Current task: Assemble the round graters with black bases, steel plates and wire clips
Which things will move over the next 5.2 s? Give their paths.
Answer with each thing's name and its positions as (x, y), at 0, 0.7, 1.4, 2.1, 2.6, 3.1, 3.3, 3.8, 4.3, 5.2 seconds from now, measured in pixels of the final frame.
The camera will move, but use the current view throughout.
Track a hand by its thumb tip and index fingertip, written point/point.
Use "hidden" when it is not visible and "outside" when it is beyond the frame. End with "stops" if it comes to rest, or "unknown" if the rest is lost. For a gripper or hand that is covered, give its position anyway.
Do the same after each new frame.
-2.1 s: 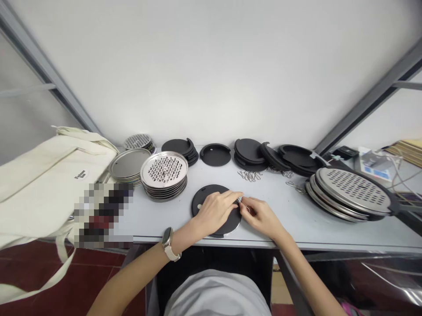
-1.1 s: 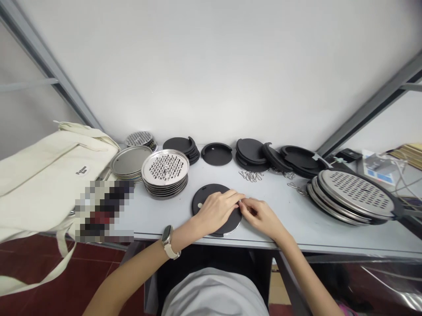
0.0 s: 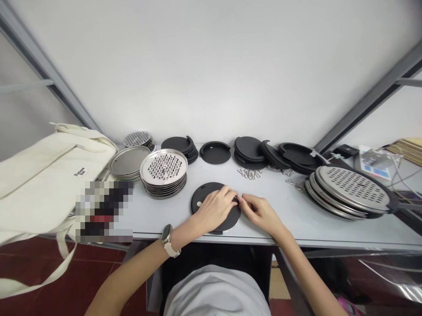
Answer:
right hand: (240, 200)/(250, 211) (240, 201)/(248, 212) (241, 200)/(250, 211) (240, 199)/(248, 209) (239, 201)/(248, 213) (239, 202)/(247, 213) (239, 198)/(244, 209) (239, 197)/(240, 209) (239, 199)/(247, 211) (239, 199)/(246, 209)

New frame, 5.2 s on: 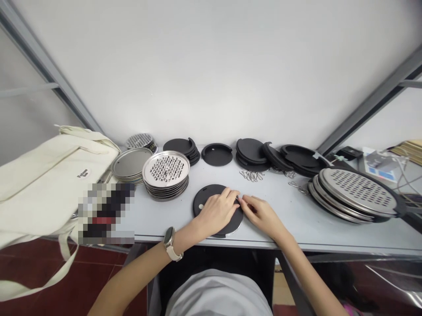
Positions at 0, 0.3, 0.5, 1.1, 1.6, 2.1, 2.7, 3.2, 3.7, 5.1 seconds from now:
left hand: (238, 205)/(240, 196) (238, 205)/(242, 197) (238, 204)/(243, 195) (238, 205)/(243, 196) (239, 204)/(247, 191) (238, 204)/(245, 198) (238, 203)/(245, 196) (237, 204)/(246, 197) (237, 204)/(246, 196) (239, 203)/(246, 194)

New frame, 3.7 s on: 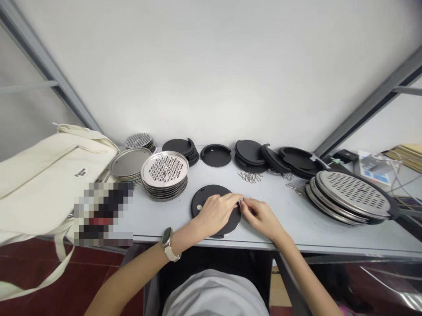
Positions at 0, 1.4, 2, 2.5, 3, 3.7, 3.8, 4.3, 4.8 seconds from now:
right hand: (241, 204)/(248, 215) (241, 203)/(251, 214) (242, 205)/(253, 216) (247, 199)/(255, 210) (240, 204)/(249, 215) stops

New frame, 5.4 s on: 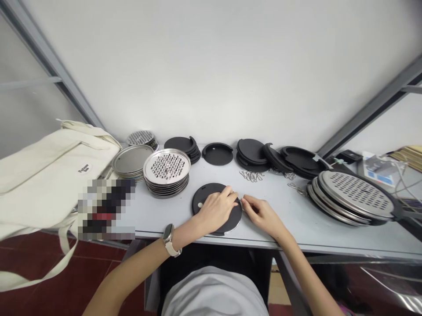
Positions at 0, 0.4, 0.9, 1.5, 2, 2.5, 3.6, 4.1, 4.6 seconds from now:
right hand: (241, 201)/(251, 212) (242, 200)/(250, 212) (242, 199)/(249, 210) (242, 200)/(247, 212) (245, 198)/(252, 210) (241, 201)/(247, 213) (243, 203)/(253, 214) (243, 204)/(254, 214) (247, 203)/(260, 213)

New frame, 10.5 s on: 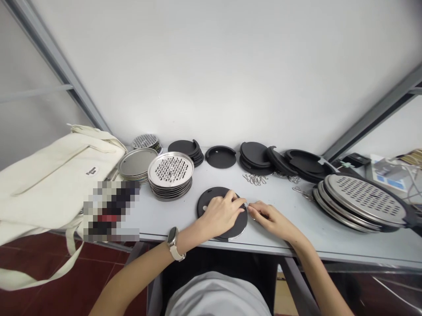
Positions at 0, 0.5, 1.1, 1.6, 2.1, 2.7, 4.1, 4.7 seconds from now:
left hand: (244, 209)/(246, 201) (243, 210)/(247, 202) (244, 210)/(247, 203) (244, 210)/(254, 197) (243, 210)/(257, 198) (244, 211)/(251, 197) (244, 210)/(257, 198) (244, 210)/(256, 199)

